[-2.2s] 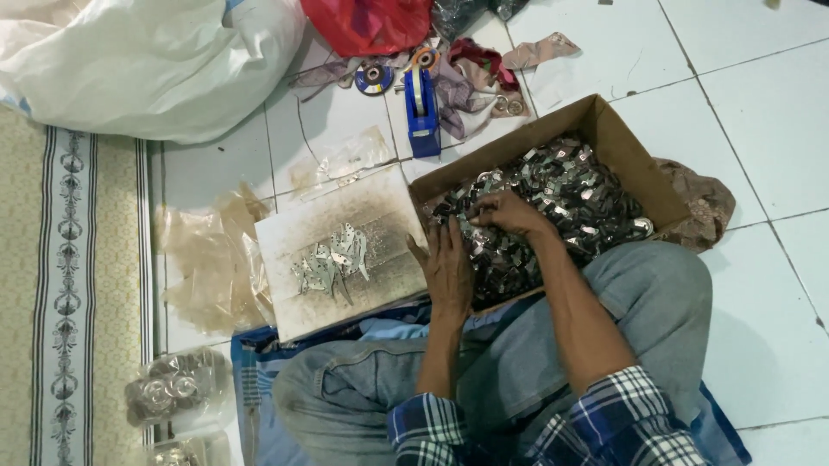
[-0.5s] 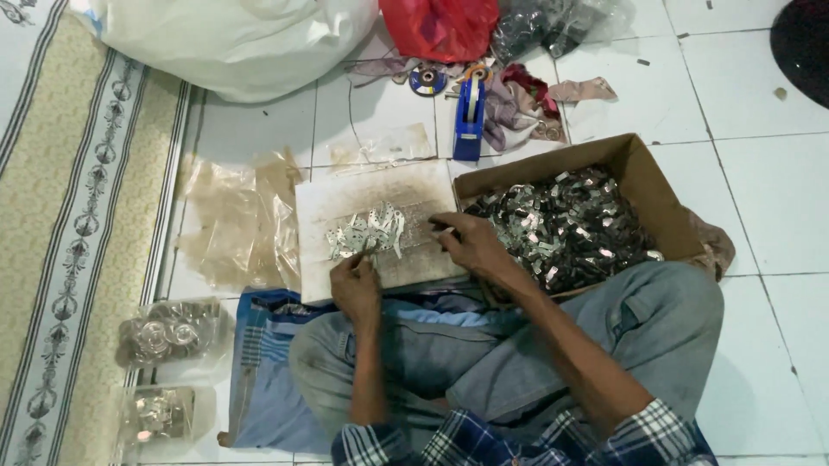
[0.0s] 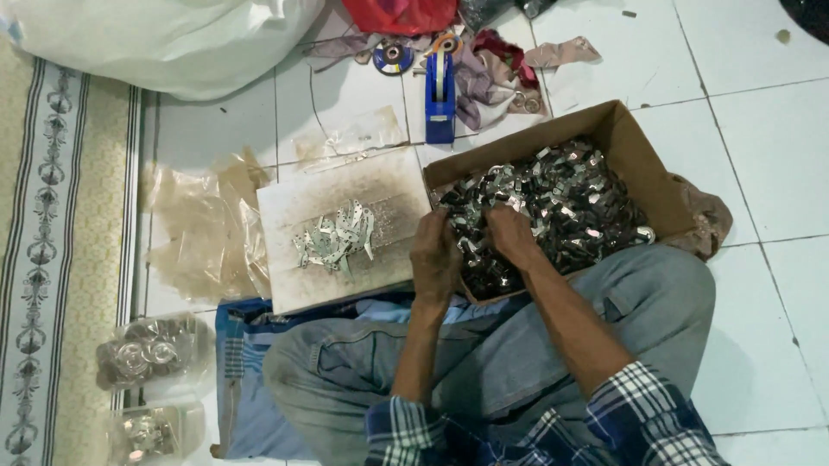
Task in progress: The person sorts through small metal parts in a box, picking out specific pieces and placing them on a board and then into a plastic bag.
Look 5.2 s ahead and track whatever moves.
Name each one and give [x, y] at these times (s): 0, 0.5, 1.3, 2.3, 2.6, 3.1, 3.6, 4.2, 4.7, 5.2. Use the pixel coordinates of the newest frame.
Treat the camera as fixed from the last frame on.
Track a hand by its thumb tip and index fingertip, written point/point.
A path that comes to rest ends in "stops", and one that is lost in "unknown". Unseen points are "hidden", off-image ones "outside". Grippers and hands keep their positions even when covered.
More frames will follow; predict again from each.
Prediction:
left hand: [447, 225]/[449, 210] [456, 217]/[458, 204] [454, 215]/[458, 203] [471, 219]/[464, 207] [463, 213]/[460, 208] [468, 216]/[464, 209] [464, 214]/[462, 206] stops
right hand: [490, 227]/[490, 221] [511, 211]/[510, 203] [515, 209]/[520, 214] [476, 204]/[475, 204] [511, 199]/[516, 199] [482, 219]/[480, 209] [479, 232]/[469, 220] [481, 237]/[469, 227] [469, 260]/[475, 265] [459, 217]/[445, 205]

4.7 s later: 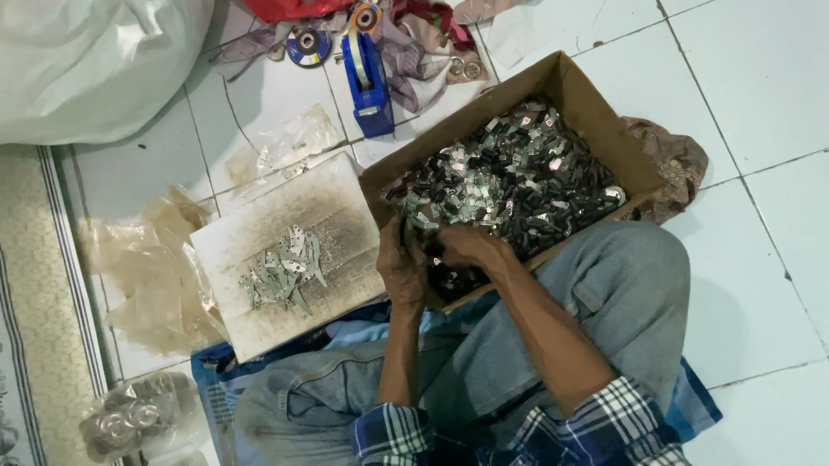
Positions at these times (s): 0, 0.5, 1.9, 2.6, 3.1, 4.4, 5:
heap of small shiny metal parts: [505, 184] [507, 183] [526, 188] [526, 188] [509, 183] [510, 183] [501, 184]
left hand: [409, 225]/[403, 214] [411, 223]/[406, 216] [437, 238]/[439, 229] [298, 295]/[284, 292] [413, 244]/[412, 231] [396, 238]/[389, 211] [396, 236]/[387, 212]
right hand: [447, 249]/[455, 250] [425, 209]/[408, 199] [444, 221]/[443, 206] [375, 241]/[359, 221] [427, 206]/[423, 205] [428, 201]/[437, 209] [414, 219]/[412, 222]

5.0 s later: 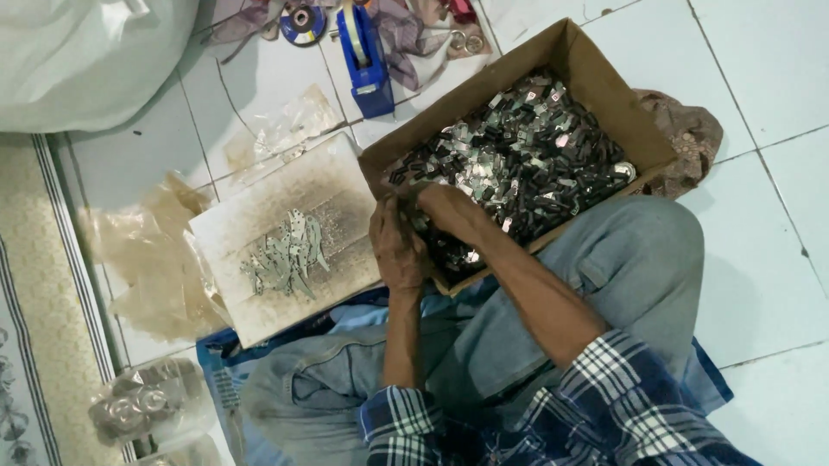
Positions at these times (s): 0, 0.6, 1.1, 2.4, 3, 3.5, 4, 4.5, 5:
heap of small shiny metal parts: [512, 162] [508, 162] [505, 168] [515, 165] [514, 170] [514, 167] [521, 167] [527, 177] [526, 179]
left hand: [404, 217]/[395, 192] [402, 216]/[404, 196] [404, 215]/[404, 201] [412, 219]/[401, 192] [414, 219]/[404, 198] [427, 217]/[418, 201] [420, 220]/[420, 203] [434, 218]/[427, 207] [434, 219]/[429, 207]
right hand: [422, 200]/[419, 202] [476, 193]/[479, 194] [490, 167]/[484, 166] [499, 159]/[500, 153] [483, 142]/[482, 138] [462, 205]/[454, 193] [425, 174]/[430, 154] [446, 221]/[446, 222] [497, 278]/[504, 264]

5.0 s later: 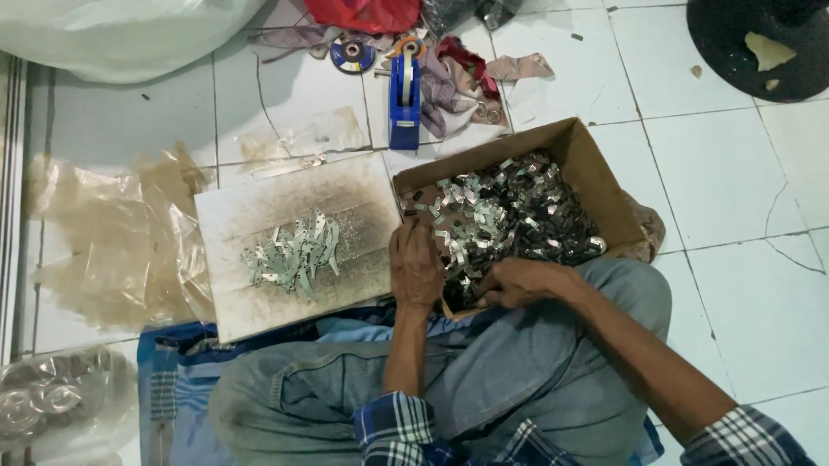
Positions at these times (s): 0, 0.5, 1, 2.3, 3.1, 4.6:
heap of small shiny metal parts: [510, 223] [505, 226] [500, 221] [486, 229] stops
right hand: [478, 304]/[478, 295] [476, 192]/[482, 182] [509, 242]/[503, 228] [499, 198]/[505, 185] [528, 232]/[532, 220] [506, 216]/[506, 208]

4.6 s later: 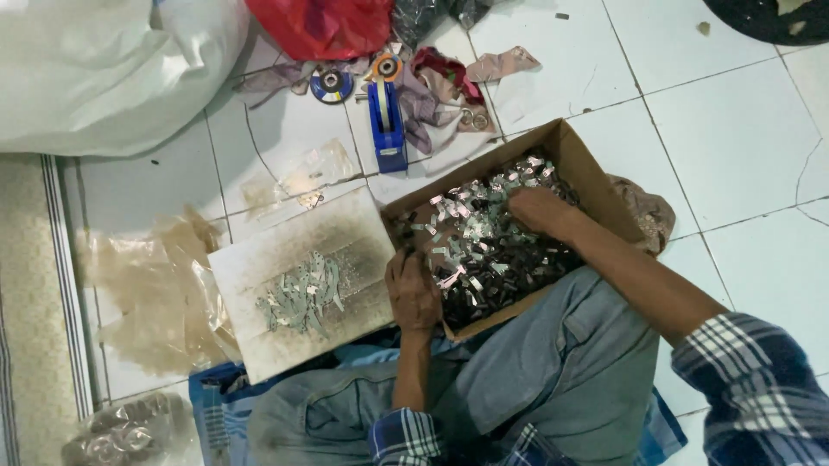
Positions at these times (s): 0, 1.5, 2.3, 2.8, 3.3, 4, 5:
heap of small shiny metal parts: [492, 239] [508, 227] [519, 218] [494, 221] [494, 227] [495, 236] [495, 236]
thin dark metal strip: hidden hidden hidden hidden hidden [391, 284] [344, 284]
left hand: [424, 266]/[424, 259] [427, 263]/[426, 254] [448, 281]/[444, 254] [439, 298]/[445, 276] [444, 309]/[442, 288] [291, 314]/[257, 303] [317, 305]/[280, 299]
right hand: [509, 221]/[510, 211] [495, 277]/[495, 281] [450, 270]/[453, 255] [450, 284]/[445, 274] [445, 289]/[450, 286] [395, 289]/[390, 278] [341, 287]/[331, 270]

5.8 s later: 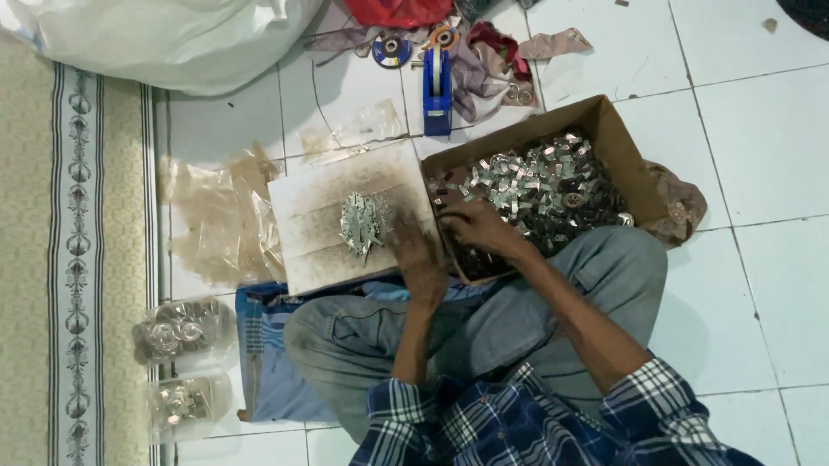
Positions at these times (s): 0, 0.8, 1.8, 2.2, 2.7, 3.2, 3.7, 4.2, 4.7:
thin dark metal strip: [449, 215] hidden [482, 211] [479, 218] hidden hidden hidden hidden hidden
left hand: [427, 239]/[411, 210] [463, 253]/[465, 215] [464, 230]/[462, 226] [362, 239]/[358, 234] [462, 267]/[465, 251] [456, 266]/[460, 251] [460, 268]/[460, 251] stops
right hand: [449, 226]/[439, 216] [486, 237]/[488, 236] [471, 215]/[465, 212] [469, 226]/[468, 220] [497, 243]/[497, 240] [467, 246]/[470, 246] [520, 241]/[521, 248] [497, 259]/[499, 252] [516, 245]/[524, 237]

